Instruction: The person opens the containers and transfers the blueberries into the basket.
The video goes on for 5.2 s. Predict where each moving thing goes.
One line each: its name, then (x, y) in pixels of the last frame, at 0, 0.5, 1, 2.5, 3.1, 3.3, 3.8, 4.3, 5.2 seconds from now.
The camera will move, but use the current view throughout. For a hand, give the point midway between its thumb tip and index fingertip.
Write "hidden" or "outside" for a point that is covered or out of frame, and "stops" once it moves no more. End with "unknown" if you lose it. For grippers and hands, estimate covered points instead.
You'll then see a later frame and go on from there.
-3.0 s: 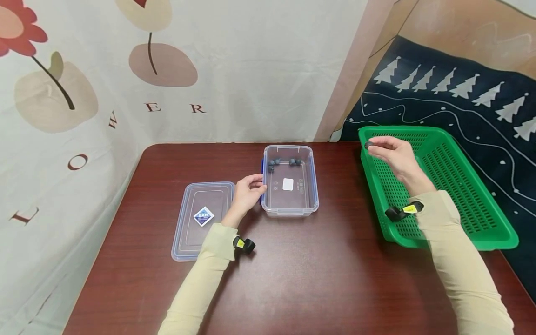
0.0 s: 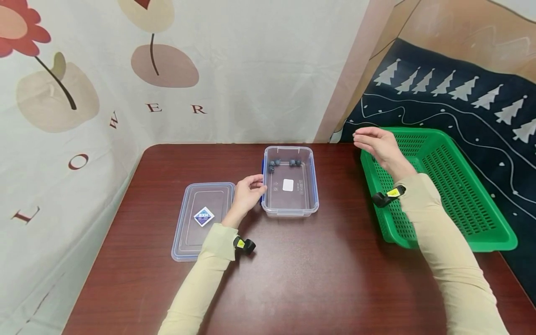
blueberry: (271, 170) (271, 170) (271, 170) (271, 170) (271, 170) (272, 171) (272, 172) (273, 169) (300, 147)
right hand: (349, 133) (319, 136) (293, 140) (264, 162) (264, 170) (265, 172) (264, 174) (265, 171) (295, 148)

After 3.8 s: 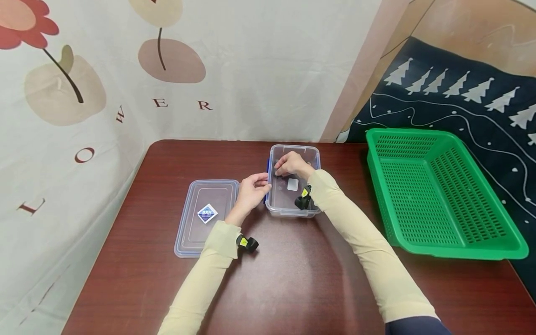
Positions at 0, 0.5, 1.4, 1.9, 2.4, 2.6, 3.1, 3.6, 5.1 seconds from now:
blueberry: (276, 171) (278, 168) (306, 146) (335, 142) (364, 139) (376, 140) (406, 150) (416, 162) (398, 169)
right hand: (269, 172) (270, 169) (301, 147) (329, 140) (358, 138) (371, 140) (400, 151) (408, 161) (377, 139)

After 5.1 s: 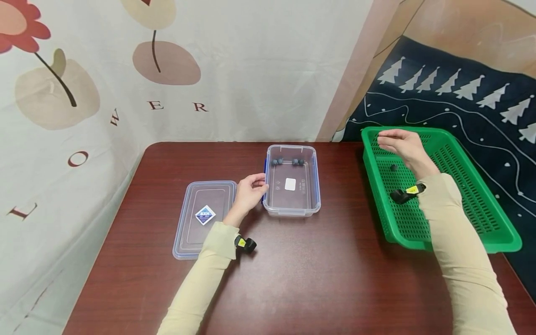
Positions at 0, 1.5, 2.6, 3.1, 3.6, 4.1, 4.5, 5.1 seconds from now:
right hand: (372, 137) (278, 148) (267, 158) (267, 161) (268, 163) (268, 168) stops

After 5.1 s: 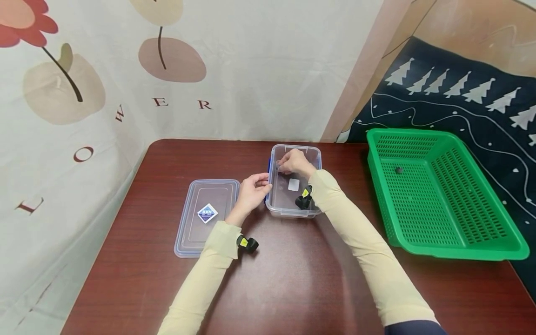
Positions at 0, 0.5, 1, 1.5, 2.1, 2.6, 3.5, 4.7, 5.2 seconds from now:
blueberry: (279, 168) (291, 156) (315, 144) (353, 147) (396, 157) (407, 170) hidden hidden hidden
right hand: (272, 168) (285, 156) (311, 145) (348, 147) (390, 158) (398, 171) (393, 160) (338, 141) (314, 140)

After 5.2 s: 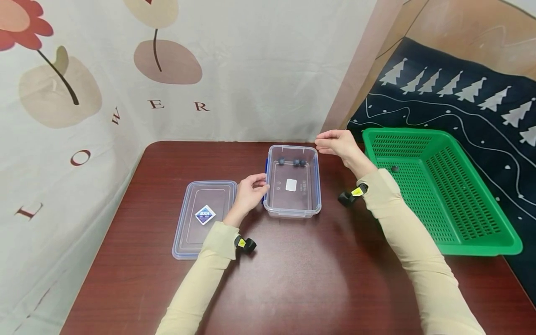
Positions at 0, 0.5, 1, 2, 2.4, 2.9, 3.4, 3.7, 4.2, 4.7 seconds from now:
blueberry: (281, 162) (281, 162) (281, 162) (281, 162) (281, 162) (278, 164) (276, 165) (278, 162) (291, 148) (318, 135)
right hand: (310, 140) (292, 145) (280, 151) (275, 161) (273, 162) (269, 164) (268, 165) (271, 161) (285, 147) (313, 135)

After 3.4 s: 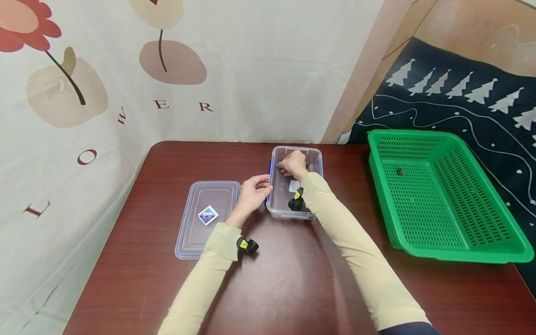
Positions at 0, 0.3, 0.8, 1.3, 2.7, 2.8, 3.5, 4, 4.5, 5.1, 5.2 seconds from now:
blueberry: (280, 166) (281, 163) (295, 149) (322, 137) (413, 156) (414, 160) (410, 173) hidden hidden hidden hidden
right hand: (271, 165) (275, 162) (289, 148) (317, 136) (407, 158) (408, 162) (403, 175) (404, 172) (391, 157) (351, 146) (344, 145)

